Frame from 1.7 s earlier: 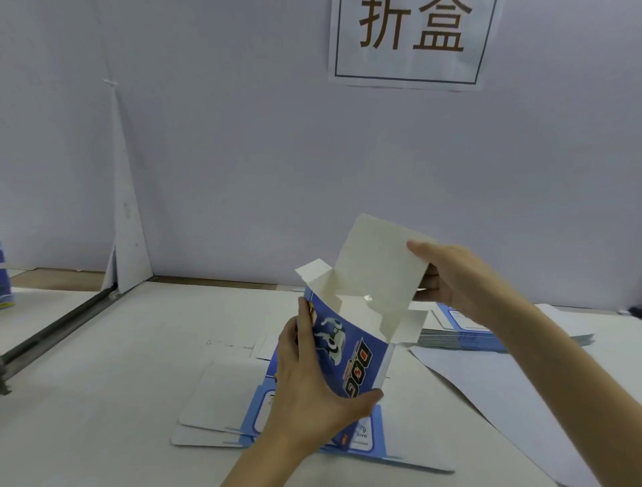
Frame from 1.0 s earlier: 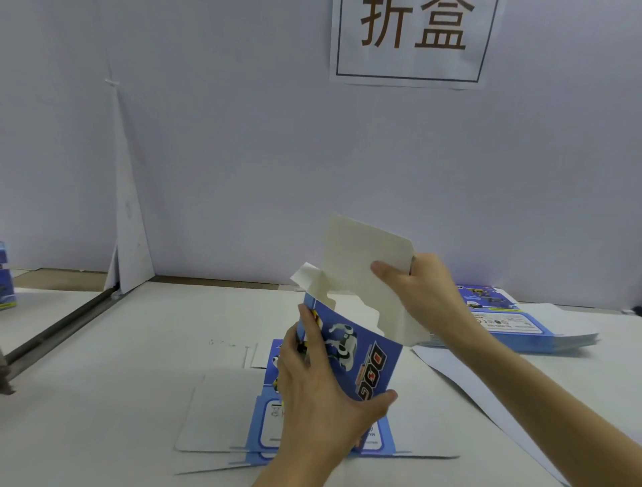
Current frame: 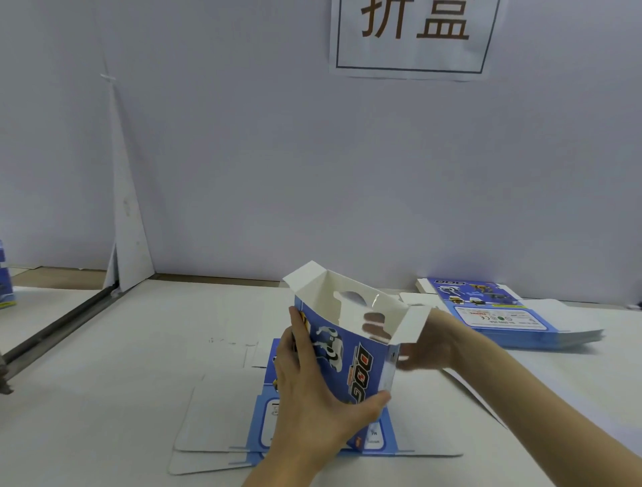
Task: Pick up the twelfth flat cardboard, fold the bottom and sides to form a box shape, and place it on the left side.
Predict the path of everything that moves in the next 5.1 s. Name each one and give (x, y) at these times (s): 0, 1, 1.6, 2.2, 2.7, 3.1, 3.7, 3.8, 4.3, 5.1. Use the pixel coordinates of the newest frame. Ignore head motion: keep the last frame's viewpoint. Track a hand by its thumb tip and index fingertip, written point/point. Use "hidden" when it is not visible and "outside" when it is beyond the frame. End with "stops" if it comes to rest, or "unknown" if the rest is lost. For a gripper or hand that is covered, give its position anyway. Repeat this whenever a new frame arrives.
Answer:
blue DOG toy cardboard box: (347, 351) (348, 349) (352, 363) (358, 356) (351, 333) (359, 337) (341, 301) (314, 300) (99, 185) (162, 274)
left hand: (389, 389)/(287, 312) (387, 385)/(291, 313) (340, 371)/(296, 309) (346, 384)/(323, 335) (321, 352)/(336, 363) (334, 363)/(327, 332) (302, 346)/(295, 299) (274, 351)/(273, 304) (230, 278)/(214, 246) (183, 295)/(160, 295)
right hand: (375, 317)/(365, 328) (379, 232)/(369, 233) (462, 277)/(458, 248) (386, 363)/(375, 342) (380, 386)/(396, 313) (375, 372)/(396, 313) (370, 360)/(373, 283) (364, 347)/(360, 278) (344, 332)/(328, 319) (286, 393)/(275, 377)

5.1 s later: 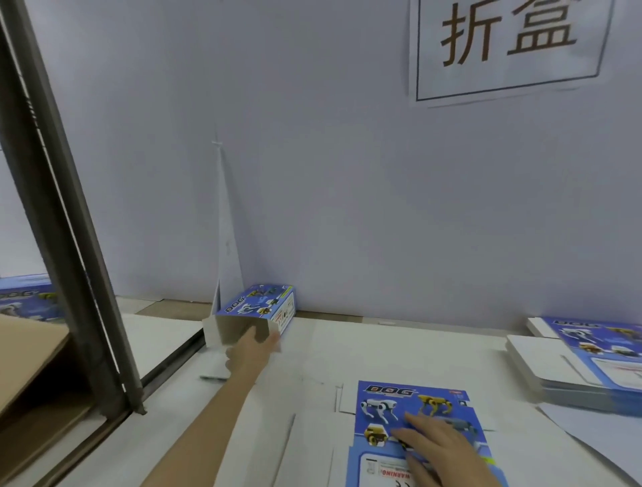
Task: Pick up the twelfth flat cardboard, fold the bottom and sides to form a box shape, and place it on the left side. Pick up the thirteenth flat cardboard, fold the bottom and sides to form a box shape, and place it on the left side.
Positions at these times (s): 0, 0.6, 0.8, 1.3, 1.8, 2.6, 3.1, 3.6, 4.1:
blue DOG toy cardboard box: (257, 310) (279, 326) (248, 317) (133, 316) (133, 316) hidden hidden hidden hidden
blue DOG toy cardboard box: (411, 442) (411, 442) (411, 442) (404, 445) (416, 441) (451, 298) (417, 289) (451, 280) (465, 280)
left hand: (275, 331)/(255, 329) (261, 337)/(259, 349) (211, 314)/(219, 310) (353, 338)/(349, 311) outside/(436, 450) (412, 286)/(374, 242) (405, 298)/(429, 314) (501, 367)/(466, 306) (466, 340)/(424, 271)
right hand: (385, 452)/(371, 430) (391, 435)/(376, 402) (386, 433)/(373, 400) (392, 427)/(378, 405) (433, 410)/(441, 384) (525, 289)/(526, 271) (464, 371)/(458, 292) (459, 349)/(462, 267) (470, 335)/(486, 266)

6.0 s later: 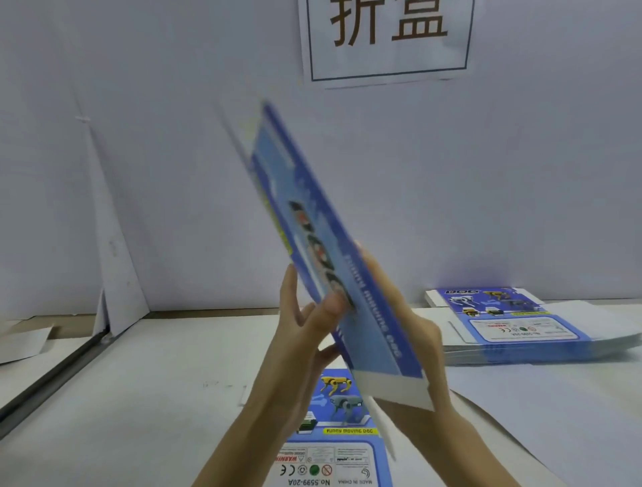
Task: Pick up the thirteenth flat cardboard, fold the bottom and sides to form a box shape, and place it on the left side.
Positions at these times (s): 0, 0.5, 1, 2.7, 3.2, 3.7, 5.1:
blue DOG toy cardboard box: hidden (355, 275) (326, 279) (357, 290) (360, 280) (374, 291) (375, 312)

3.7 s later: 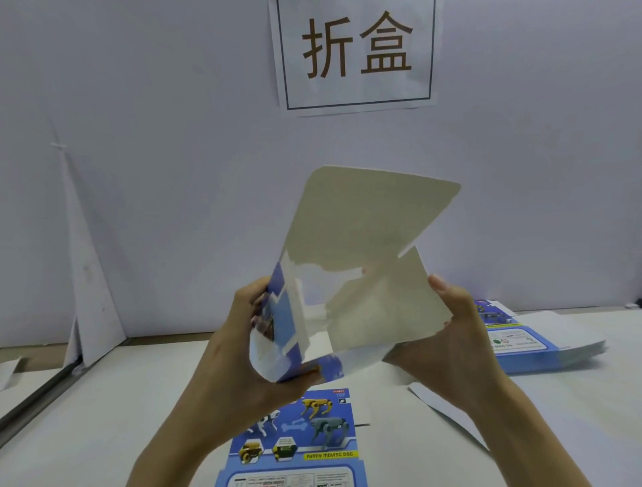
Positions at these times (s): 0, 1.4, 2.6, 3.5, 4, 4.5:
blue DOG toy cardboard box: (341, 316) (346, 336) (320, 337) (334, 296) (316, 317) (321, 316)
left hand: (334, 390)/(290, 285) (341, 419)/(315, 298) (263, 311)/(260, 357) (338, 343)/(318, 293) (326, 395)/(261, 255) (306, 317)/(290, 286)
right hand: (418, 275)/(369, 272) (410, 327)/(397, 344) (372, 311)/(367, 323) (373, 304)/(370, 314) (417, 265)/(411, 253) (392, 302)/(376, 306)

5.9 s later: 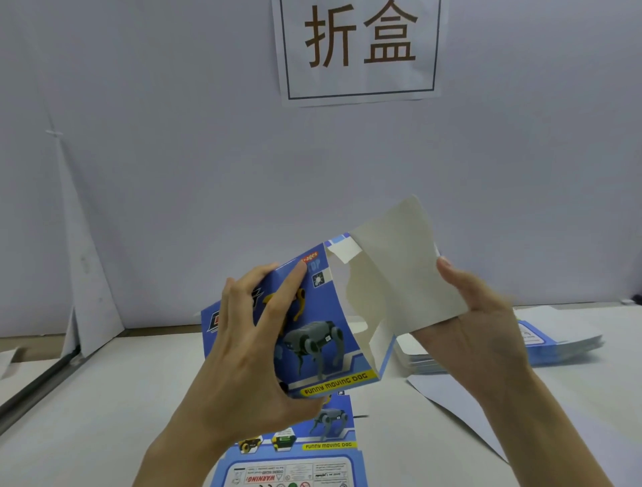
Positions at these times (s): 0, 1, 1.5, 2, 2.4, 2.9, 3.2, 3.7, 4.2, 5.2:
blue DOG toy cardboard box: (301, 326) (295, 326) (288, 326) (281, 326) (288, 326) (285, 328) (273, 335) (239, 323) (269, 330) (326, 369)
left hand: (335, 406)/(306, 265) (339, 385)/(302, 263) (337, 386)/(300, 264) (331, 384)/(298, 259) (321, 372)/(278, 246) (321, 373)/(278, 248) (333, 356)/(278, 242) (318, 331)/(256, 237) (359, 364)/(306, 244) (313, 381)/(289, 306)
right hand: (436, 260)/(412, 252) (388, 274)/(368, 263) (349, 309)/(345, 243) (309, 369)/(334, 245) (333, 331)/(330, 256) (342, 321)/(333, 257) (330, 323)/(329, 265) (311, 332)/(301, 276) (326, 331)/(318, 256) (391, 291)/(386, 266)

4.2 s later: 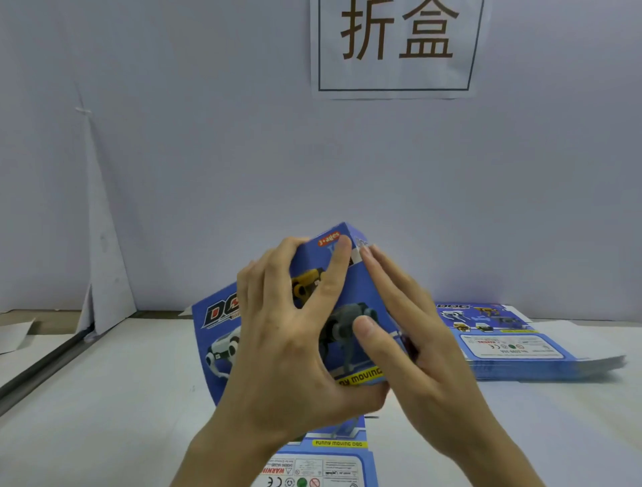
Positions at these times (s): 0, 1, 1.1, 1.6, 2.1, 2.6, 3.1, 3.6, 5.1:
blue DOG toy cardboard box: (301, 321) (346, 366) (356, 386) (353, 380) (356, 384) (355, 386) (354, 387) (359, 412) (362, 410)
left hand: (390, 364)/(342, 237) (333, 377)/(311, 300) (337, 391)/(324, 317) (348, 384)/(329, 318) (341, 370)/(294, 269) (299, 373)/(293, 320) (338, 400)/(305, 335) (342, 428)/(326, 371) (348, 423)/(332, 368)
right hand: (363, 327)/(357, 249) (421, 292)/(414, 266) (404, 291)/(403, 273) (402, 328)/(390, 313) (408, 332)/(398, 301) (412, 337)/(399, 310) (410, 339)/(390, 310) (374, 248)/(372, 235) (366, 260)/(357, 260)

